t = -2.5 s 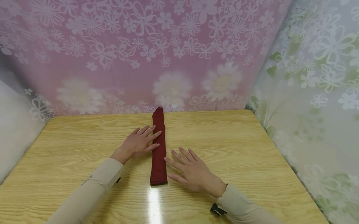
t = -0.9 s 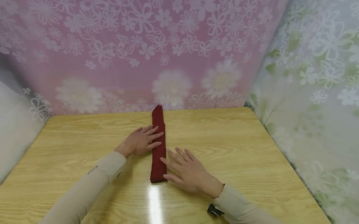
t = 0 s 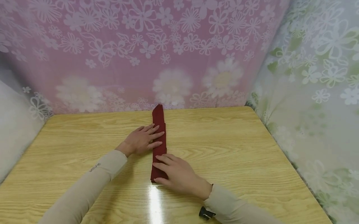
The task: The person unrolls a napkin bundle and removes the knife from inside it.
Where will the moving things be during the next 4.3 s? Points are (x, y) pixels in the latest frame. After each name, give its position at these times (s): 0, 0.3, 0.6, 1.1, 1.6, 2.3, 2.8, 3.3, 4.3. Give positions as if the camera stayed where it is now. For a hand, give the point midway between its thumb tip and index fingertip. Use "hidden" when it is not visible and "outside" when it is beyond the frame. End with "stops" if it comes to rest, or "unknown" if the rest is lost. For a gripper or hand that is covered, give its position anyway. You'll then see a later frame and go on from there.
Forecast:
right hand: (159, 171) (158, 171) (158, 172) (157, 173) (158, 174) (158, 176) (161, 175) (164, 173) (185, 170)

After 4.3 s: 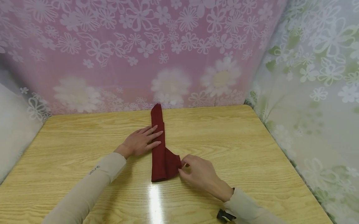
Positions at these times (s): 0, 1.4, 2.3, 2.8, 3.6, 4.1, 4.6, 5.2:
right hand: (184, 169) (196, 163) (186, 167) unknown

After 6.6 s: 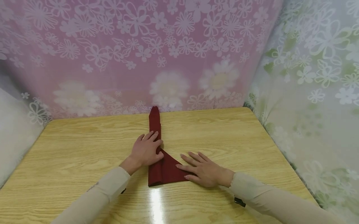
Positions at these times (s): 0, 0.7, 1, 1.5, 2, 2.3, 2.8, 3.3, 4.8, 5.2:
dark red cloth napkin: (160, 156) (156, 157) (153, 158) (152, 157) (152, 158) (152, 157) (158, 157) (166, 157) (174, 156) (174, 156)
left hand: (166, 147) (158, 145) (152, 145) (151, 147) (151, 146) (152, 146) (157, 146) (165, 145) unknown

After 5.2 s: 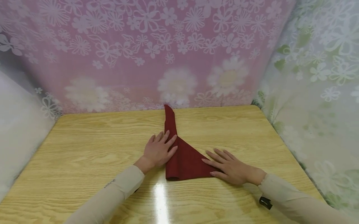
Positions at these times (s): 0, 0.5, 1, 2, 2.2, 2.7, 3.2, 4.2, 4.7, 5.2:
dark red cloth napkin: (181, 152) (181, 152) (181, 153) (180, 153) (180, 153) (179, 153) (178, 154) (174, 154) (174, 154) (179, 153)
left hand: (180, 142) (182, 142) (185, 144) (180, 143) (179, 143) (178, 144) (176, 145) (168, 148) (168, 147) (174, 146)

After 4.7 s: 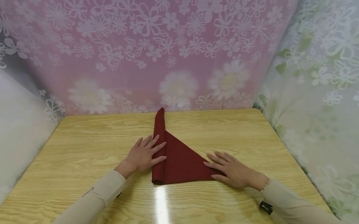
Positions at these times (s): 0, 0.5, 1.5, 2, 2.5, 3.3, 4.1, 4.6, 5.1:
dark red cloth napkin: (174, 156) (180, 155) (184, 155) (183, 155) (180, 155) (177, 154) (174, 154) stops
left hand: (169, 150) (175, 148) (185, 149) (182, 149) (176, 148) (168, 147) (164, 150) (164, 150) (167, 149)
right hand: (213, 169) (219, 169) (223, 169) (223, 168) unknown

